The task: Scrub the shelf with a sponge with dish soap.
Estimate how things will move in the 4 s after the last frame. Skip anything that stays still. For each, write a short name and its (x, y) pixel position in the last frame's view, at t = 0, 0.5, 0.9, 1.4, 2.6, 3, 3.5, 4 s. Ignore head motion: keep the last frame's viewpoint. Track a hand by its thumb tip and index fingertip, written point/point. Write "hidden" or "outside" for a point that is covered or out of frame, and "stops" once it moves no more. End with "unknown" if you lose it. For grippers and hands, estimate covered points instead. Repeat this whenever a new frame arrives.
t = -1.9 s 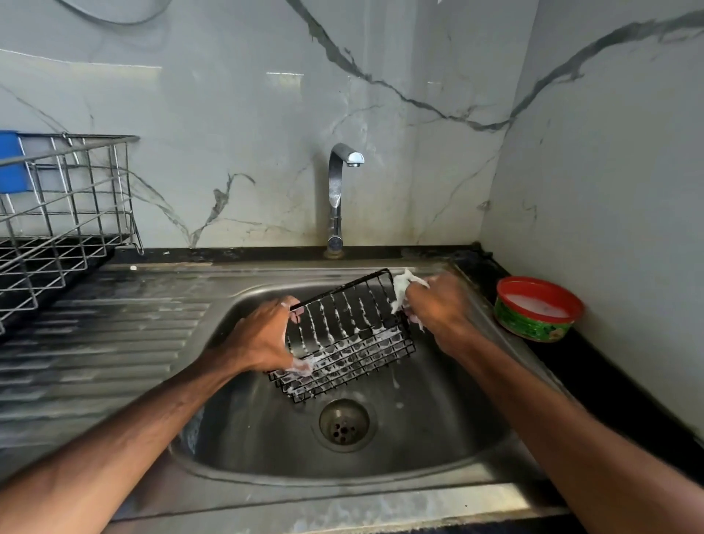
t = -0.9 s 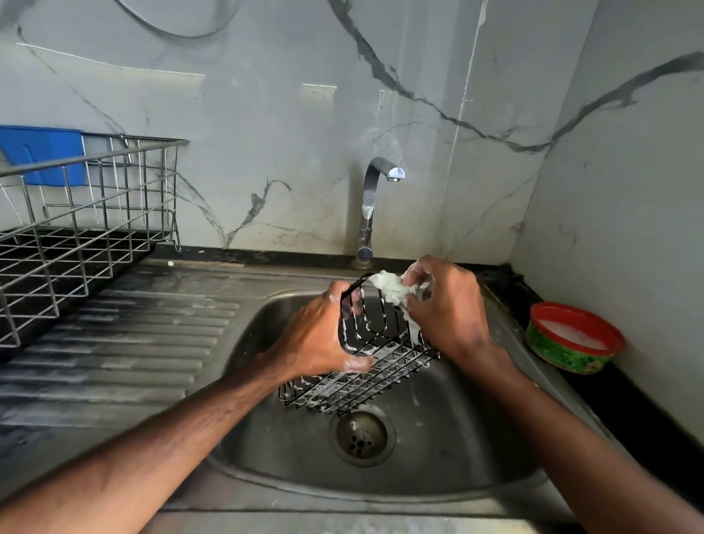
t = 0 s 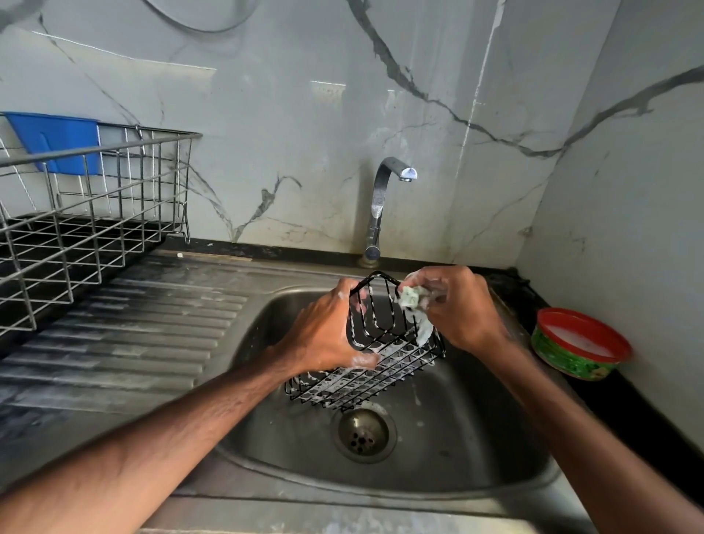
black wire shelf basket: (368, 346) (361, 346) (343, 336) (345, 333) (364, 345) (363, 341) (355, 339) (350, 332)
soapy pale green sponge: (414, 301) (390, 288) (371, 309) (393, 291) (381, 273) (393, 278) (380, 282) (394, 296)
left hand: (381, 358)/(361, 292) (379, 358)/(357, 285) (362, 343)/(337, 284) (362, 336)/(335, 288) (379, 364)/(365, 278) (374, 361)/(357, 279) (366, 353)/(348, 268) (365, 346)/(335, 267)
right hand: (421, 306)/(403, 289) (385, 306)/(384, 283) (378, 318)/(366, 306) (396, 306)/(389, 300) (400, 296)/(382, 302) (410, 303)/(395, 306) (399, 310)/(377, 312) (409, 316)/(389, 313)

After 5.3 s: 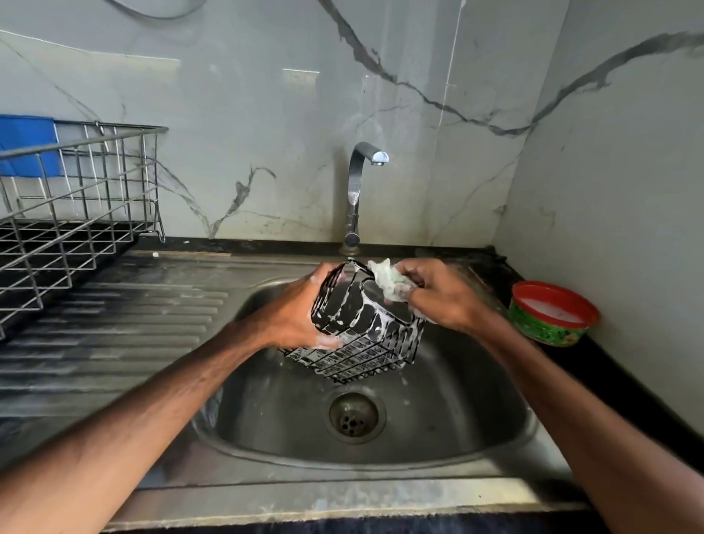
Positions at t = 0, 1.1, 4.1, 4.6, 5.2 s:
black wire shelf basket: (359, 325) (350, 373) hidden (363, 397) (358, 384)
soapy pale green sponge: (391, 281) (377, 345) (363, 347) (350, 335) (377, 354)
left hand: (346, 348)/(339, 275) (323, 334)/(326, 345) unknown
right hand: (399, 294)/(387, 290) (391, 354)/(368, 353) (375, 349)/(365, 351) (355, 328)/(356, 331) (386, 348)/(378, 348)

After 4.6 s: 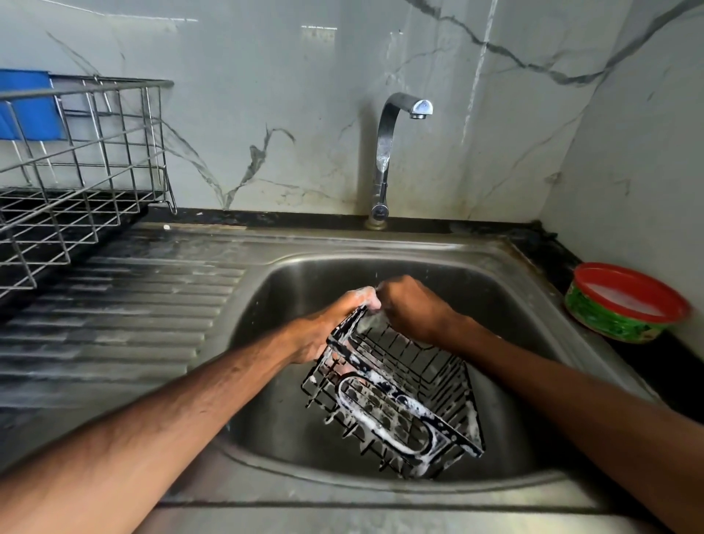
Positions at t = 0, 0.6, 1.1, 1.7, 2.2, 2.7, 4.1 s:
black wire shelf basket: (394, 391) (388, 377) (391, 374) (382, 369) (378, 347) stops
soapy pale green sponge: (377, 319) (407, 341) (398, 348) (406, 323) (402, 303) (402, 327) hidden
left hand: (366, 298)/(376, 312) (383, 285)/(370, 314) (382, 282)/(378, 295) (380, 290)/(358, 294) (384, 316)/(376, 318) (386, 318)/(340, 292) (383, 327)/(333, 280)
right hand: (382, 312)/(383, 315) (418, 335)/(408, 334) (410, 346)/(394, 343) (421, 319)/(402, 318) (422, 322)/(413, 319) (412, 337)/(419, 338) (411, 308)/(399, 300)

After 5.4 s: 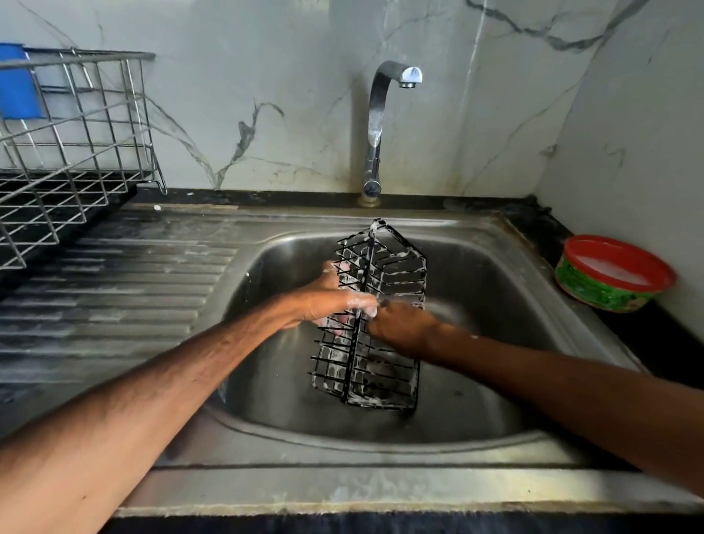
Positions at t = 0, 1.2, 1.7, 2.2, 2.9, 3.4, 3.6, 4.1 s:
black wire shelf basket: (370, 319) (370, 317) (372, 315) (372, 315) (367, 316) (382, 304) (388, 299) (381, 296)
soapy pale green sponge: hidden (394, 347) (390, 382) (396, 386) hidden hidden hidden (380, 333)
left hand: (381, 305)/(326, 256) (381, 304)/(329, 259) (378, 300)/(326, 255) (374, 301)/(327, 255) (357, 298)/(356, 302) (364, 316)/(358, 288) (372, 329)/(357, 278) (342, 339)/(317, 281)
right hand: (385, 325)/(377, 322) (410, 343)/(394, 347) (410, 380)/(400, 385) (400, 370)/(388, 374) (398, 320)/(388, 311) (406, 285)/(388, 275) (412, 281)/(390, 263) (388, 322)/(374, 310)

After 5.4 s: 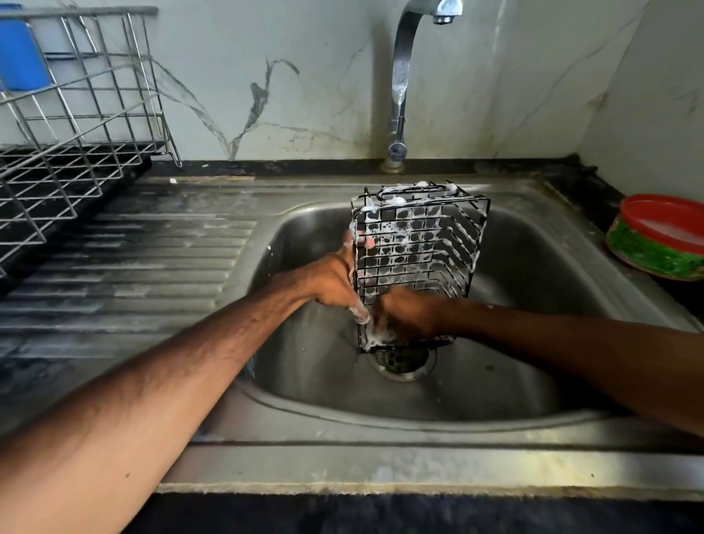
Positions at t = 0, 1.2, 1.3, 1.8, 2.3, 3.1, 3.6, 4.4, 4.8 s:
black wire shelf basket: (416, 264) (419, 261) (420, 261) (415, 262) (407, 262) (442, 281) (440, 287) (438, 289) (431, 279)
soapy pale green sponge: (382, 328) hidden hidden (397, 328) (390, 313) (394, 225) (394, 225) (414, 237) (394, 235)
left hand: (365, 320)/(356, 254) (370, 311)/(355, 239) (371, 312)/(356, 243) (369, 315)/(346, 239) (378, 302)/(346, 240) (402, 299)/(393, 298) (400, 299)/(397, 301) (396, 296)/(394, 292) (397, 286)/(398, 287)
right hand: (398, 325)/(380, 329) (407, 315)/(406, 314) (416, 318)/(408, 312) (400, 330)/(401, 307) (393, 313)/(391, 314) (401, 233)/(391, 232) (404, 228)/(393, 241) (433, 246)/(419, 210) (422, 275)/(382, 228)

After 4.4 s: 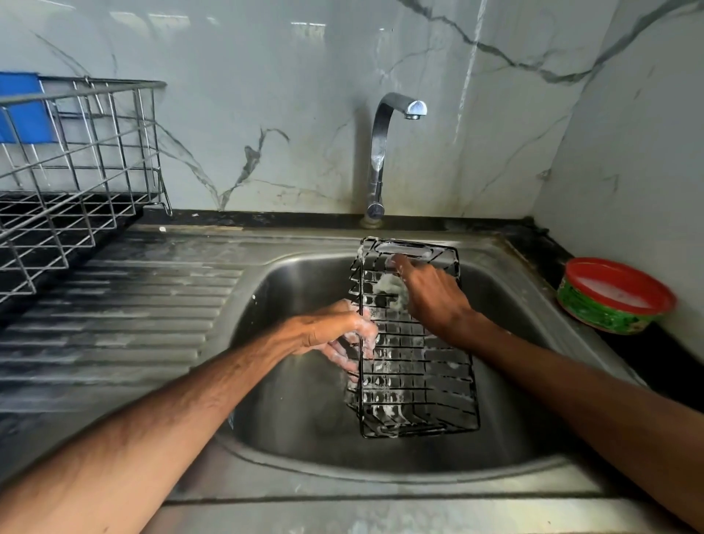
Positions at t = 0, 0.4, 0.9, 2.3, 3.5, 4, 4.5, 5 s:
black wire shelf basket: (412, 339) (406, 329) (408, 332) (405, 331) (401, 311) (407, 323) (399, 319) (391, 308)
soapy pale green sponge: (391, 288) (372, 286) (374, 299) (393, 316) (367, 322) (370, 321) (407, 325) (388, 365)
left hand: (374, 346)/(372, 341) (374, 336)/(376, 335) (375, 335)/(379, 333) (374, 333)/(370, 330) (367, 310)/(372, 312) (377, 290)/(374, 301) (369, 292)/(364, 298) (361, 282)/(355, 291)
right hand: (409, 297)/(395, 264) (398, 324)/(362, 279) (391, 306)/(376, 301) (401, 308)/(398, 317) (374, 326)/(367, 323) (377, 325)/(368, 320) (415, 319)/(404, 316) (401, 375)/(390, 366)

